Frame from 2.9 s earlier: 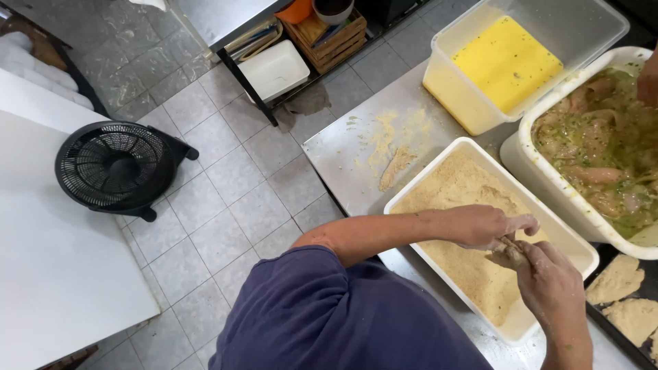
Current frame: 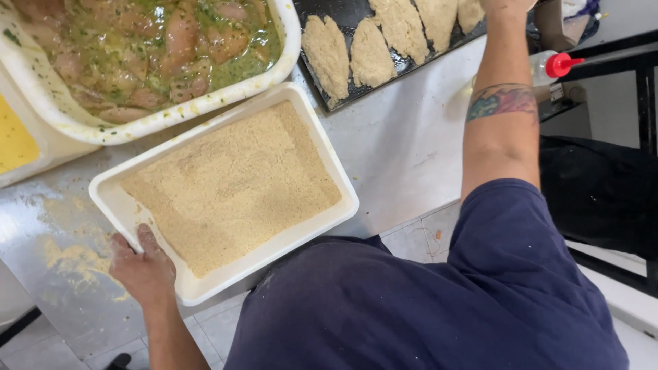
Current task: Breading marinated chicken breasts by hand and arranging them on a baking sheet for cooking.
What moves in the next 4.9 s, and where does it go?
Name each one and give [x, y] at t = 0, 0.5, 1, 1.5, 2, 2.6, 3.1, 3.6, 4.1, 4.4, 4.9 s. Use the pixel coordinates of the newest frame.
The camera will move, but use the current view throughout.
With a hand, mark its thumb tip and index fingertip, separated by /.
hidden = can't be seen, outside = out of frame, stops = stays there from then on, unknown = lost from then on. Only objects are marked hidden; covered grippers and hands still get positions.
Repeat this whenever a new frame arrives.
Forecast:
left hand: [139, 226]/[139, 244] [132, 231]/[132, 237] [133, 260]/[99, 258] [223, 270]/[196, 241] [260, 260]/[232, 229] [239, 219]/[207, 193] [230, 223]/[210, 210] [195, 253]/[176, 237] [163, 275]/[149, 265] [161, 277]/[144, 264] [191, 255]/[186, 240]

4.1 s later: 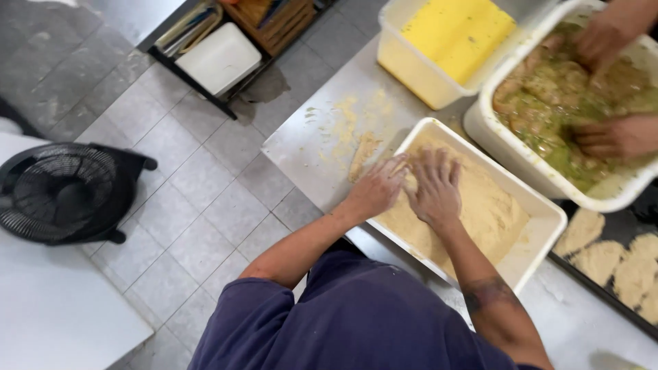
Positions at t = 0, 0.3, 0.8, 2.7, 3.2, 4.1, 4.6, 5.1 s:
chicken breast fillet: hidden hidden hidden hidden hidden hidden [466, 240] [488, 219]
left hand: [403, 185]/[411, 173] [399, 184]/[411, 170] [390, 196]/[398, 187] [462, 262]/[482, 259] [447, 242]/[474, 235] [466, 248]/[487, 236] [446, 199]/[453, 171] [445, 214]/[453, 190]
right hand: [405, 183]/[419, 157] [422, 198]/[444, 169] [445, 210]/[466, 192] [482, 262]/[522, 255] [508, 282]/[535, 271] [505, 269]/[530, 260] [457, 237]/[474, 229] [470, 225]/[480, 211]

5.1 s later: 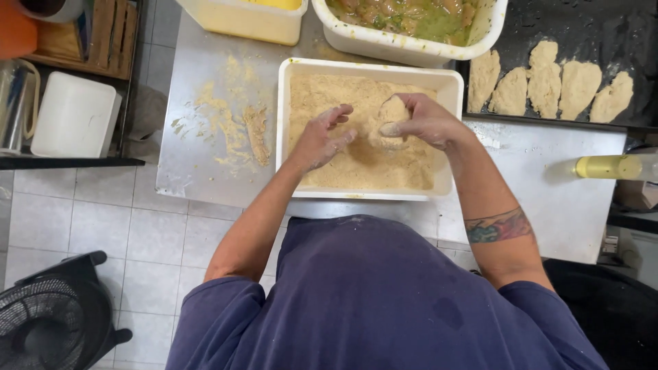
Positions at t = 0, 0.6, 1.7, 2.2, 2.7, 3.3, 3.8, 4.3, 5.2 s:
chicken breast fillet: [392, 121] [390, 135] [418, 146] [434, 130] [403, 142] [417, 124] hidden hidden hidden
left hand: [357, 139]/[352, 111] [376, 146]/[382, 124] [411, 158]/[431, 128] [365, 186]/[367, 166] [359, 186]/[359, 157] [346, 129]/[339, 113] [316, 98]/[313, 85] [327, 123]/[321, 107] [321, 134]/[323, 112]
right hand: [378, 138]/[381, 119] [403, 157]/[404, 128] [405, 155]/[421, 117] [435, 135]/[449, 118] [405, 187]/[404, 171] [424, 125]/[421, 109] unknown

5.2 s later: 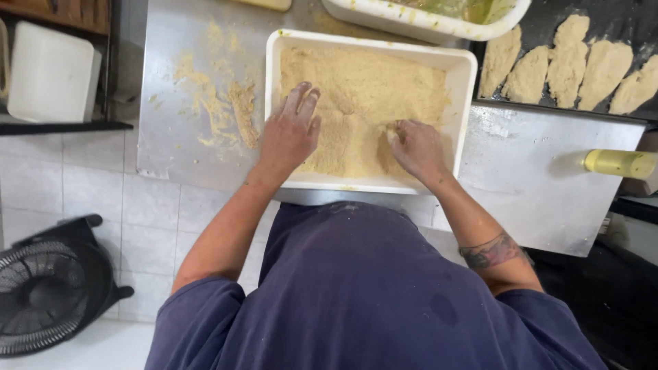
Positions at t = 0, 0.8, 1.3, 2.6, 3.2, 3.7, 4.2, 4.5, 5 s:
small chicken breast piece: hidden hidden hidden [391, 85] [454, 133] [555, 110] [633, 91] outside outside
left hand: [316, 118]/[318, 92] [305, 121]/[307, 97] [305, 119]/[311, 96] [369, 103]/[383, 72] [396, 128]/[389, 89] [435, 151]/[428, 121] [445, 148]/[435, 121] [420, 169]/[420, 151] [334, 163]/[314, 127]
right hand: [393, 139]/[395, 132] [331, 87]/[332, 88] [356, 86]/[359, 89] [408, 129]/[413, 95] [478, 137]/[476, 121] unknown

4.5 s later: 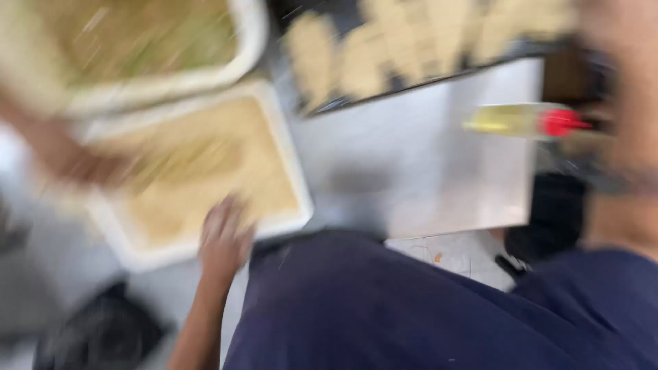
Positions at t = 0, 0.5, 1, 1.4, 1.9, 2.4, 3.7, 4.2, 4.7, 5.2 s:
chicken breast fillet: [185, 161] [185, 161] [185, 161] hidden hidden hidden hidden [181, 174] [140, 197] [181, 213]
left hand: [251, 229]/[244, 213] [192, 233]/[164, 205] [176, 239]/[177, 205] [173, 227]/[158, 196] [129, 225]/[120, 209] [111, 230]/[92, 213] [114, 234]/[99, 216] [153, 226]/[148, 209] [159, 216]/[152, 217] [204, 233]/[204, 201]
right hand: [470, 41]/[464, 24] [262, 229]/[256, 214] [198, 208]/[219, 184] [238, 213]/[258, 197] [111, 197]/[88, 164] [154, 213]/[137, 172] [181, 198]/[147, 176] [197, 189]/[187, 184] [154, 218]/[140, 189] [183, 220]/[170, 216]

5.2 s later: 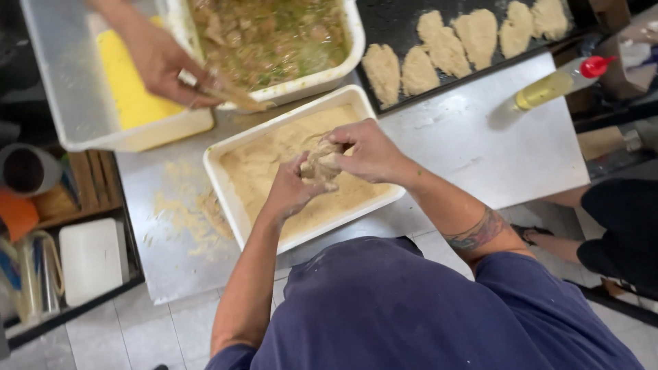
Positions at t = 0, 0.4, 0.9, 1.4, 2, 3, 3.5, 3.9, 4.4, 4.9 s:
chicken breast fillet: [324, 162] [386, 117] outside hidden hidden hidden hidden hidden hidden hidden
chicken breast piece: [239, 98] [239, 98] [239, 98] [239, 98] [239, 98] hidden hidden hidden [254, 176] [187, 229]
left hand: [335, 188]/[330, 162] [355, 192]/[339, 153] [333, 198]/[321, 175] [308, 202]/[300, 184] [330, 204]/[304, 183] [235, 201]/[217, 187] [245, 198]/[220, 180] [245, 199]/[221, 182] [255, 200]/[241, 183] [304, 182]/[291, 162]
right hand: [334, 158]/[326, 153] [389, 112]/[380, 107] [389, 15]/[382, 25] [361, 43]/[357, 29] [323, 206]/[322, 177] [242, 188]/[223, 167] [269, 170]/[252, 151] [305, 145]/[308, 137] [311, 165]/[313, 154] [301, 173]/[293, 158]

